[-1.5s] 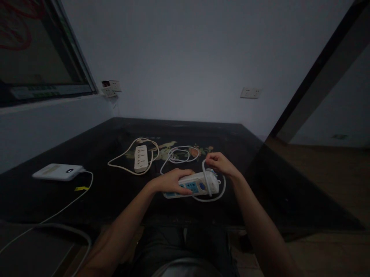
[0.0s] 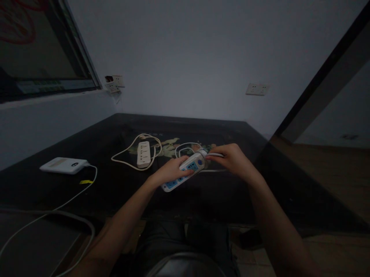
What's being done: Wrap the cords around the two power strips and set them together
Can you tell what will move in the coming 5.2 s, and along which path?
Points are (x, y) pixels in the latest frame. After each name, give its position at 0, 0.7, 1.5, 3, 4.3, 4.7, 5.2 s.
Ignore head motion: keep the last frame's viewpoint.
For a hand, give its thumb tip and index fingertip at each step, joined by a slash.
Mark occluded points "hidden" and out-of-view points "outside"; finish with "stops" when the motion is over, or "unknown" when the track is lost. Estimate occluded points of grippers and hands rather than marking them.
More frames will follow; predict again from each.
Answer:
white power strip with blue sockets: (184, 172) (188, 178) (189, 163) (189, 172) (170, 158) (180, 162) (185, 186)
left hand: (193, 171)/(192, 165) (191, 186)/(196, 174) (188, 173)/(189, 155) (188, 179)/(192, 163) (173, 163)/(175, 151) (183, 168)/(181, 154) (182, 194)/(194, 175)
right hand: (206, 157)/(206, 160) (205, 165)/(208, 161) unknown

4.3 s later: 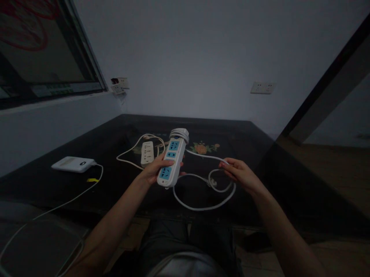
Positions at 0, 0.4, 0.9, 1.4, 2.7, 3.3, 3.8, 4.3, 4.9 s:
white power strip with blue sockets: (173, 158) (182, 162) (187, 186) (190, 166) (178, 159) (190, 188) (198, 195) (195, 169) (178, 158)
left hand: (176, 163)/(178, 151) (185, 168)/(184, 154) (185, 193)/(196, 175) (184, 182)/(187, 160) (179, 167)/(175, 150) (188, 198)/(197, 174) (189, 211)/(202, 185) (186, 188)/(185, 166) (180, 164)/(173, 154)
right hand: (219, 164)/(219, 168) (223, 156)/(219, 159) (200, 159)/(212, 158) (195, 171)/(200, 176) (233, 186)/(219, 180) (205, 163)/(207, 165) (199, 160)/(202, 161) (196, 174)/(196, 179) (227, 185)/(221, 186)

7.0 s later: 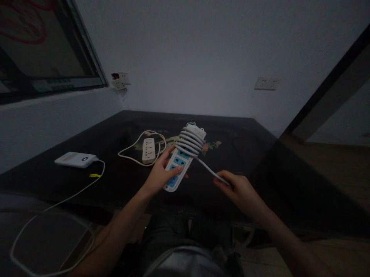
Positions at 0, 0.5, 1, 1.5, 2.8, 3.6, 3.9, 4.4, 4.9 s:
white power strip with blue sockets: (183, 156) (174, 152) (178, 161) (192, 183) (188, 166) (181, 160) (180, 158) (209, 176) (216, 195)
left hand: (184, 166)/(176, 146) (177, 160)/(167, 141) (178, 167)/(174, 148) (190, 190)/(196, 171) (186, 180)/(178, 158) (183, 167)/(176, 154) (183, 164)/(174, 151) unknown
right hand: (215, 182)/(214, 184) (246, 212)/(237, 204) (269, 212)/(259, 208) (214, 154)/(211, 154) (210, 193)/(215, 200) (215, 195)/(212, 173) (217, 223)/(213, 207) (194, 203)/(194, 190) (202, 176)/(215, 184)

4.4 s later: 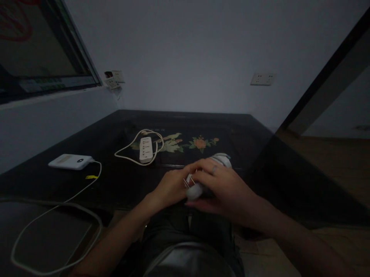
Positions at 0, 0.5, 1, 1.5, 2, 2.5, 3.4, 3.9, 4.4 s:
white power strip with blue sockets: (205, 173) (213, 192) (213, 195) (199, 170) (217, 170) (229, 168) (244, 157) stops
right hand: (190, 200)/(190, 187) (199, 173)/(212, 181) (200, 172)/(201, 183) (217, 165)/(211, 162) (220, 172)/(221, 165) (231, 163)/(232, 160) (245, 153)/(245, 154) (246, 152)/(245, 150) (247, 150)/(246, 153)

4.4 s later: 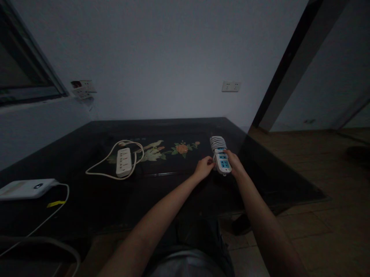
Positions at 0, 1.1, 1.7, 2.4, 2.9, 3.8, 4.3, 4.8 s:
left hand: (214, 164)/(215, 162) (214, 161)/(214, 160) (217, 160)/(215, 157) (218, 163)/(216, 158) (212, 161)/(215, 160) (207, 160)/(212, 154) stops

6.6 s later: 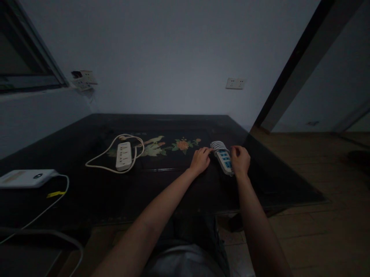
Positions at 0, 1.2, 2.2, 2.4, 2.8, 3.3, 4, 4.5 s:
cream-white power strip: (124, 155) (124, 156) (140, 160) (153, 163) (177, 177) (178, 178) (182, 179) (177, 176)
left hand: (207, 157)/(213, 150) (126, 154)/(119, 152) (145, 159)/(141, 157) (158, 164)/(155, 161) (180, 180)/(174, 173) (163, 150)/(164, 146) (164, 151)/(167, 151) (159, 149)/(163, 148)
right hand: (234, 148)/(231, 148) (137, 156)/(137, 150) (142, 163)/(149, 163) (162, 168)/(166, 168) (189, 183)/(189, 183) (195, 156)/(194, 160) (174, 154)/(171, 153) (191, 137)/(191, 137)

